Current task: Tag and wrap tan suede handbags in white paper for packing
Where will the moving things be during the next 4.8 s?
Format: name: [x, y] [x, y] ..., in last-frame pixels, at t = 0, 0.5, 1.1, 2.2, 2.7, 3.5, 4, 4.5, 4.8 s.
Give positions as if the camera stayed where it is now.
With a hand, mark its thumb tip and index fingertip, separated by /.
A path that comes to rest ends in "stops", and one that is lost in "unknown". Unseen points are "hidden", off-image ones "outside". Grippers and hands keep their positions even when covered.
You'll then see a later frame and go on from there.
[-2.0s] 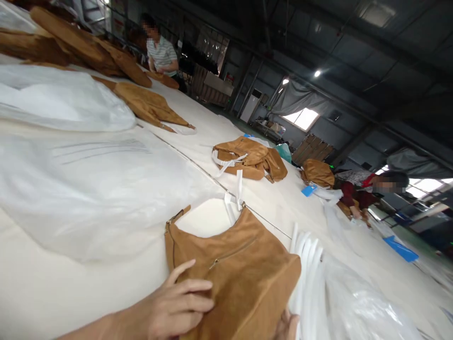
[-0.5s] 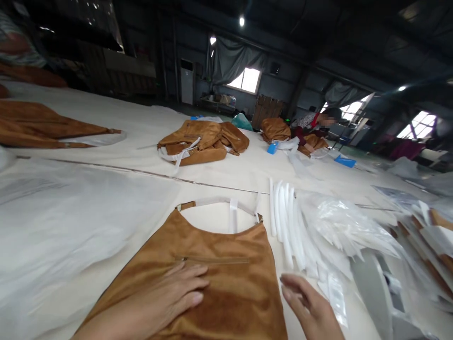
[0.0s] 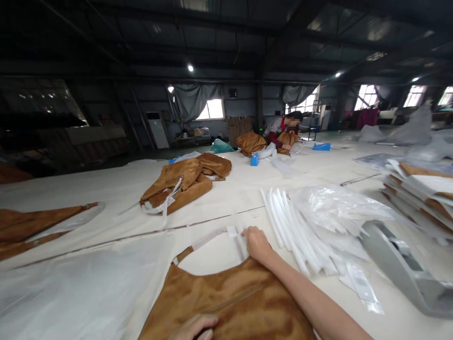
tan suede handbag: [226, 312] [228, 317] [201, 325] outside outside outside outside outside outside
white hang tag in clear sleeve: [362, 287] [362, 287] [362, 287] [362, 273] [379, 278] [286, 257] [283, 261] [260, 286] [261, 289]
bunch of white barcode tags: [360, 284] [360, 284] [360, 284] [357, 274] [319, 316] [319, 316] [319, 316] [321, 296] [355, 274]
right hand: [244, 242]/[246, 234] [273, 283]/[274, 261] outside/[263, 305] [361, 284]/[372, 283] [378, 281]/[395, 285] [284, 261]/[293, 259] [283, 268]/[292, 263] [317, 333]/[301, 309] [363, 291]/[350, 279]

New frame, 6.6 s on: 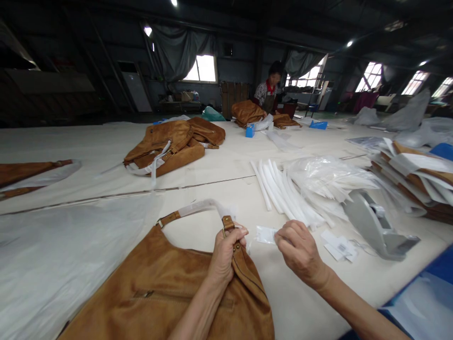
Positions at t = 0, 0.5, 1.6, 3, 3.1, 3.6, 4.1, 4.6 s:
tan suede handbag: [173, 300] [167, 306] [167, 307] [170, 302] [169, 303] [156, 310] [143, 322] [136, 327]
white hang tag in clear sleeve: [268, 235] [265, 242] [277, 258] [276, 247] [275, 246] [262, 241] [265, 255] [265, 260]
left hand: [245, 230]/[242, 232] [251, 231]/[249, 237] [249, 230]/[245, 238] [234, 220]/[237, 221] [232, 219]/[236, 218] [228, 217]/[234, 212] [226, 220]/[235, 216] [224, 218]/[235, 219]
right hand: [281, 237]/[275, 248] [275, 248]/[271, 248] [268, 251]/[277, 259] [251, 229]/[253, 237] [249, 227]/[248, 234] [239, 230]/[238, 236] [242, 227]/[247, 238] [240, 227]/[236, 235]

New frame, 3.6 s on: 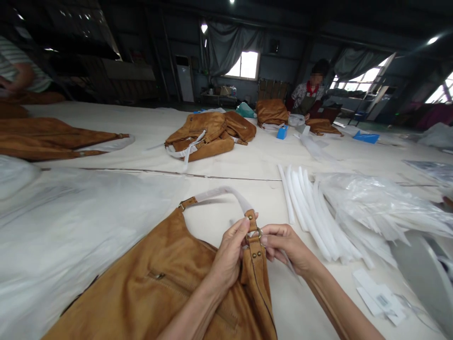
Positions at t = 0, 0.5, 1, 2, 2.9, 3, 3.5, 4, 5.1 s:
tan suede handbag: [170, 293] [159, 299] [153, 302] [146, 322] [136, 339] outside [139, 332] [166, 305] [201, 295]
white hang tag in clear sleeve: [285, 259] [285, 277] [286, 284] [280, 300] [279, 297] [279, 297] [278, 299] [264, 277] [288, 227]
left hand: [251, 220]/[257, 215] [248, 222]/[257, 220] [247, 220]/[256, 223] [251, 235]/[242, 230] [252, 238]/[255, 233] [252, 239]/[255, 238] [250, 238]/[252, 246] [251, 227]/[248, 233] [260, 216]/[257, 208]
right hand: [260, 238]/[257, 243] [264, 235]/[266, 249] [262, 235]/[256, 242] [259, 239]/[260, 246] [256, 240]/[259, 245] [257, 241]/[259, 246] [256, 237]/[258, 245] [271, 271]/[262, 230] [291, 229]/[294, 230]

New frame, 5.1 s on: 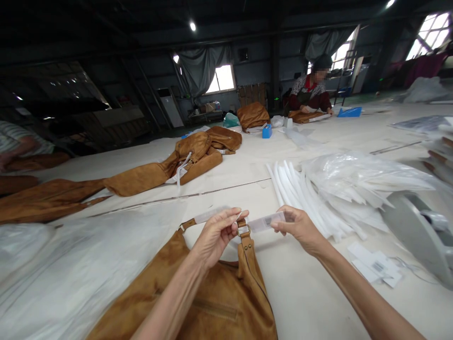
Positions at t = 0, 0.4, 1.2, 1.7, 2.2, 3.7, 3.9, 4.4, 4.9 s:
tan suede handbag: [198, 302] [185, 304] [181, 310] [167, 333] [158, 339] [185, 336] [173, 329] [195, 305] [183, 299]
white hang tag in clear sleeve: [267, 222] [261, 216] [243, 237] [246, 233] [244, 221] [270, 214] stops
left hand: [239, 219]/[238, 212] [242, 223]/[235, 210] [245, 231]/[241, 209] [239, 225]/[244, 208] [236, 212]/[245, 197] [223, 221]/[224, 209] [183, 244]/[183, 236] [200, 244]/[204, 234] unknown
right hand: [271, 224]/[276, 223] [264, 207]/[262, 210] [244, 235]/[241, 203] [246, 231]/[246, 205] [247, 222]/[244, 214] [296, 202]/[301, 198] [290, 244]/[292, 240] [266, 270]/[266, 247] [266, 264]/[260, 257]

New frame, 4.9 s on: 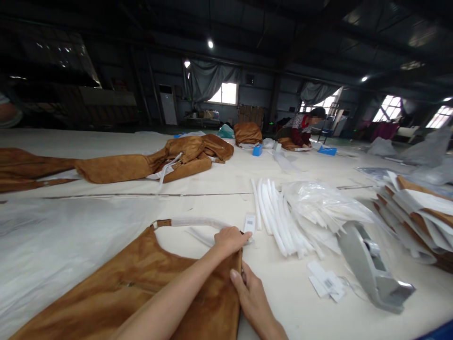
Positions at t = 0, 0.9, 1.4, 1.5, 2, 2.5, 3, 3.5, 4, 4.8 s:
tan suede handbag: [145, 297] [177, 263] [237, 257] [240, 258] [240, 245] [238, 249] [162, 271] [132, 321] [137, 331] [146, 299]
white hang tag in clear sleeve: [250, 224] [242, 235] [244, 257] [246, 258] [248, 266] stops
small white wrapping paper sheet: hidden hidden hidden hidden hidden [353, 219] [307, 225] [264, 244] [269, 228] [245, 227]
right hand: [236, 270]/[231, 265] [235, 243]/[231, 227] [239, 255]/[235, 252] [240, 266]/[240, 253] [345, 240]/[338, 237] [351, 215]/[346, 217] [312, 217]/[316, 217] [259, 229]/[262, 224] [271, 226]/[274, 223] [243, 228]/[239, 226]

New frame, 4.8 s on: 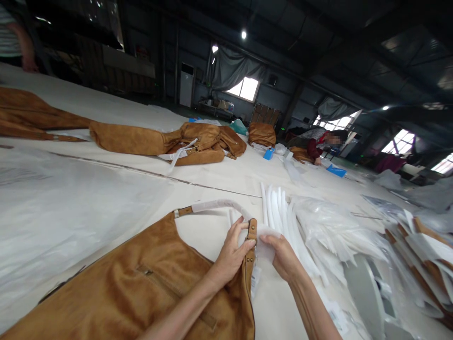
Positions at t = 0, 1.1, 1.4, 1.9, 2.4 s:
tan suede handbag: [149, 293] [186, 271] [181, 277] [160, 291] [159, 289]
small white wrapping paper sheet: [260, 236] [246, 236] [243, 235] [244, 238] [237, 237]
left hand: [254, 239]/[251, 226] [247, 233]/[240, 225] [245, 231]/[236, 226] [250, 236]/[248, 231] [249, 239]/[246, 234]
right hand: [260, 238]/[254, 233] [256, 237]/[251, 234] [251, 239]/[248, 234] [268, 228]/[258, 236] [246, 236]/[249, 244]

